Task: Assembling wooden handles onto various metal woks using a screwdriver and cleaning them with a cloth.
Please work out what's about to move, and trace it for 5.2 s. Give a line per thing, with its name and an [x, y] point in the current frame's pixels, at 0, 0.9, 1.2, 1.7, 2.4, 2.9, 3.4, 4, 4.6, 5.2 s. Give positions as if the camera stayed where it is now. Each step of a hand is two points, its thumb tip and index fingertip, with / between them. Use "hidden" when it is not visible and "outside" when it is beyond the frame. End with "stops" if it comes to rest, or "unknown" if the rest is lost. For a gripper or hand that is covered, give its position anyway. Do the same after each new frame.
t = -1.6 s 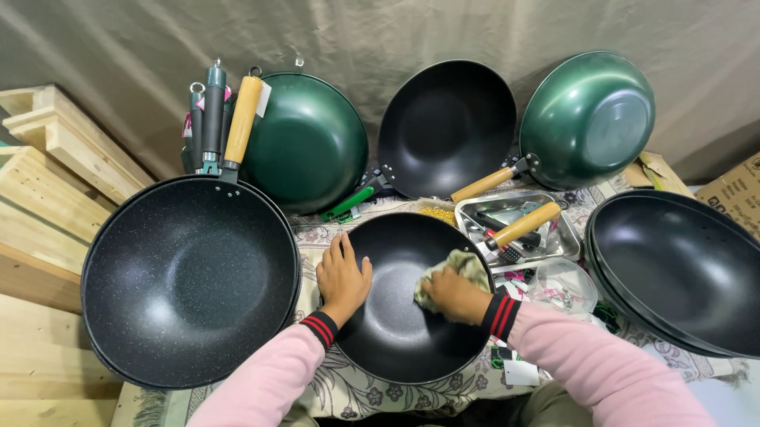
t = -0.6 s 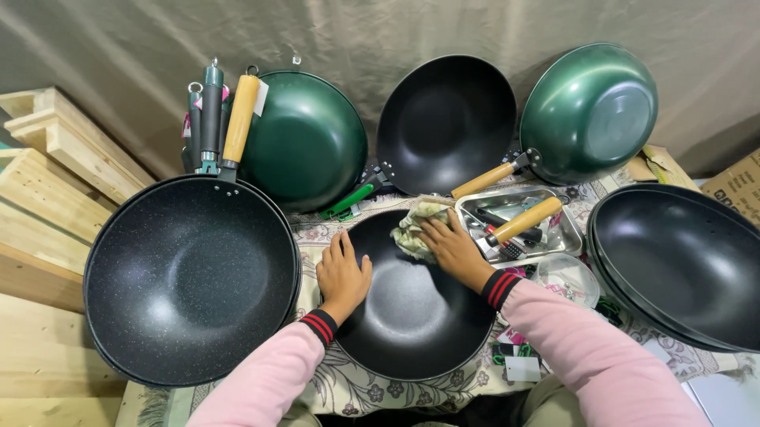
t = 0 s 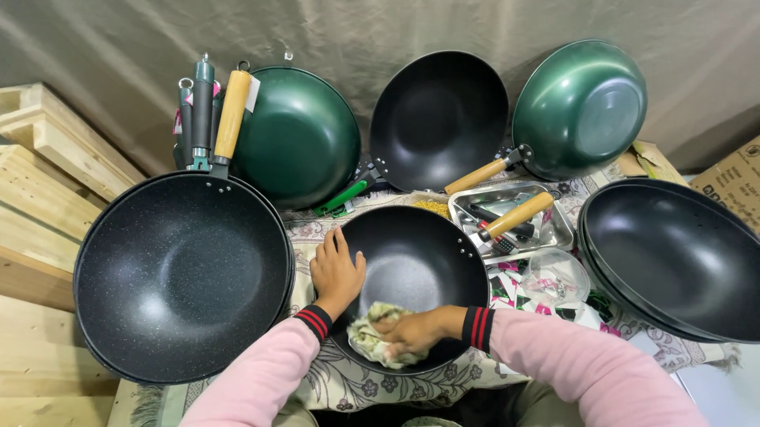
green wok with black interior and wooden handle: [401, 288] [400, 290] [400, 288] [400, 288] [399, 286] [399, 288] [401, 286] [393, 291] [406, 278] [411, 271]
pale green cleaning cloth: [380, 334] [414, 238] [402, 337] [377, 232] [381, 326] [455, 248] [516, 204] [526, 200] [591, 165] [479, 162]
left hand: [360, 255]/[336, 228] [357, 255]/[336, 228] [356, 252]/[336, 228] [355, 246]/[337, 228] [355, 250]/[335, 228] [356, 249]/[337, 228] [357, 250]/[338, 227] [503, 324]/[467, 262] [458, 268]/[454, 247] [400, 222]/[403, 206]
right hand: [386, 352]/[380, 347] [427, 249]/[413, 241] [404, 350]/[377, 326] [385, 256]/[368, 241] [392, 360]/[387, 351] [477, 266]/[463, 255] [528, 223]/[508, 201] [539, 223]/[521, 197] [564, 178]/[590, 170] [499, 134]/[491, 136]

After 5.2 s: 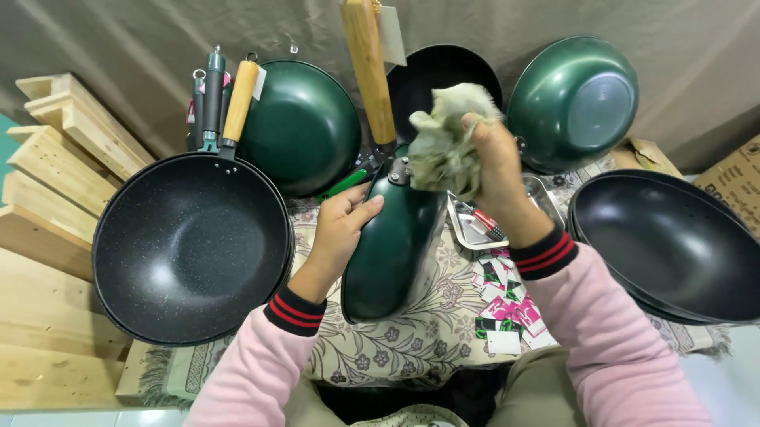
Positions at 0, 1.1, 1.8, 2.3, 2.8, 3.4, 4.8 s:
green wok with black interior and wooden handle: [391, 243] [385, 234] [380, 244] [378, 248] [372, 253] [370, 249] [362, 240]
pale green cleaning cloth: [450, 141] [422, 150] [406, 159] [401, 162] [385, 193] [386, 184] [386, 182]
left hand: [381, 198]/[385, 185] [375, 187]/[369, 153] [374, 175]/[380, 153] [365, 171]/[366, 147] [359, 163]/[360, 142] [360, 164]/[368, 147] [333, 150]/[346, 138]
right hand: [466, 115]/[461, 118] [415, 148]/[409, 141] [404, 155]/[396, 152] [401, 160]/[397, 155] [376, 190]/[366, 178] [380, 184]/[371, 178] [383, 189]/[377, 170]

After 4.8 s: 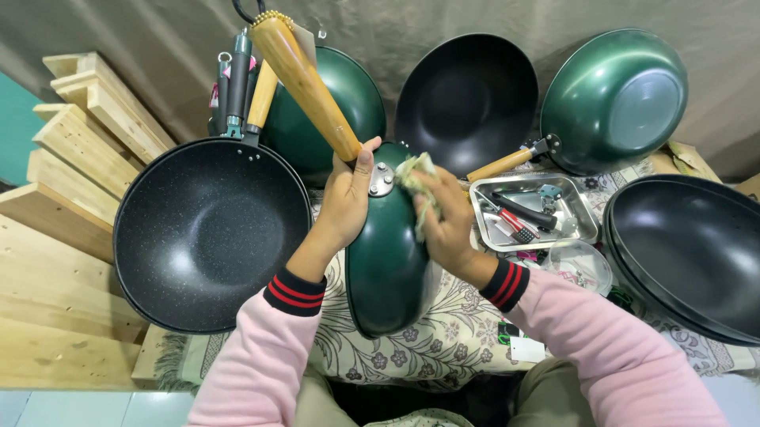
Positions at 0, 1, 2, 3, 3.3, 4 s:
pale green cleaning cloth: [418, 185] [441, 162] [449, 220] [425, 170] [430, 159] [451, 221]
left hand: [365, 150]/[377, 135] [382, 167]/[383, 169] [395, 177]/[386, 168] [378, 176]/[371, 151] [389, 179]/[388, 169] [389, 181]/[390, 166]
right hand: [415, 193]/[408, 171] [444, 157]/[436, 158] [448, 195]/[444, 184] [432, 174]/[426, 159] [436, 157]/[428, 151] [445, 191]/[437, 201]

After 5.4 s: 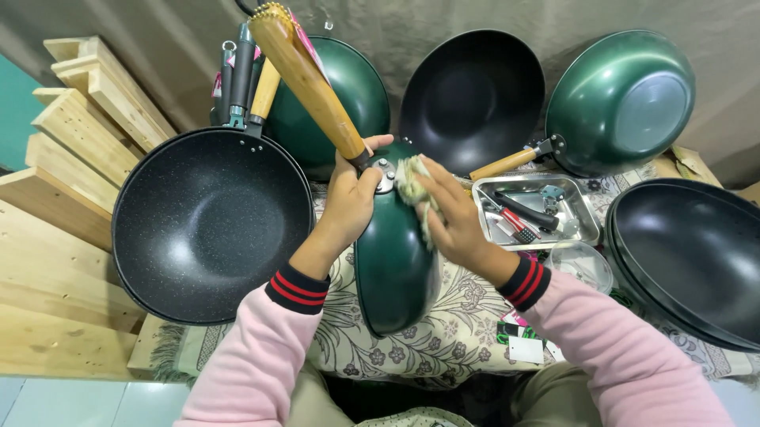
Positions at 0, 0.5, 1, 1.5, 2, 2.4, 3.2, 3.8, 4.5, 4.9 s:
green wok with black interior and wooden handle: [394, 242] [394, 240] [405, 247] [403, 250] [406, 249] [406, 250] [398, 251] [394, 260] [415, 244] [422, 245]
pale green cleaning cloth: [413, 185] [396, 252] [452, 158] [457, 160] [460, 242] [433, 204] [437, 169] [425, 181] [454, 291] [462, 241]
left hand: [376, 175]/[381, 153] [379, 167]/[379, 159] [419, 184]/[403, 186] [418, 192]/[414, 190] [408, 182]/[406, 184] [398, 175]/[395, 173] [402, 197]/[418, 173] [405, 203]/[426, 174] [396, 171]/[407, 172] [401, 164]/[405, 164]
right hand: [427, 205]/[415, 175] [407, 266]/[384, 240] [454, 157]/[447, 154] [456, 155]/[445, 154] [455, 203]/[446, 213] [442, 224]/[431, 189] [441, 179]/[434, 154] [433, 198]/[421, 167] [439, 242]/[429, 254] [464, 236]/[448, 212]

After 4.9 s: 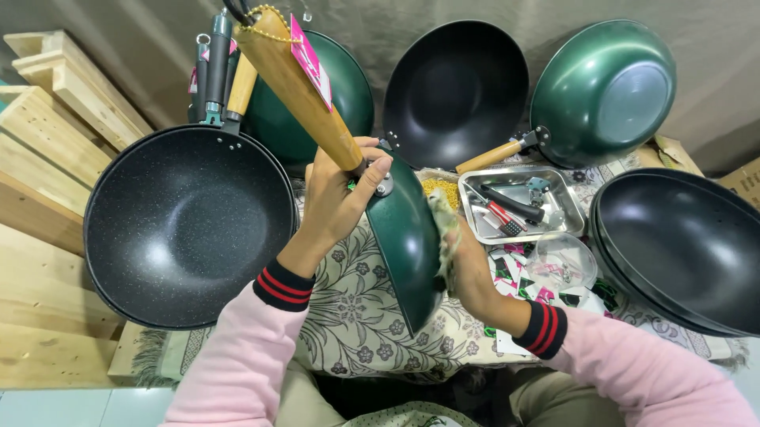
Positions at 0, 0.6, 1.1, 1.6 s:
green wok with black interior and wooden handle: [405, 243] [403, 233] [411, 221] [402, 206]
pale green cleaning cloth: [445, 237] [456, 259] [467, 283] [467, 283]
left hand: [381, 160]/[386, 160] [367, 148]/[364, 156] [394, 170]/[367, 155] [330, 171]/[339, 140]
right hand: [448, 232]/[432, 208] [460, 252]/[457, 222] [469, 217]/[452, 199] [476, 239]/[469, 169]

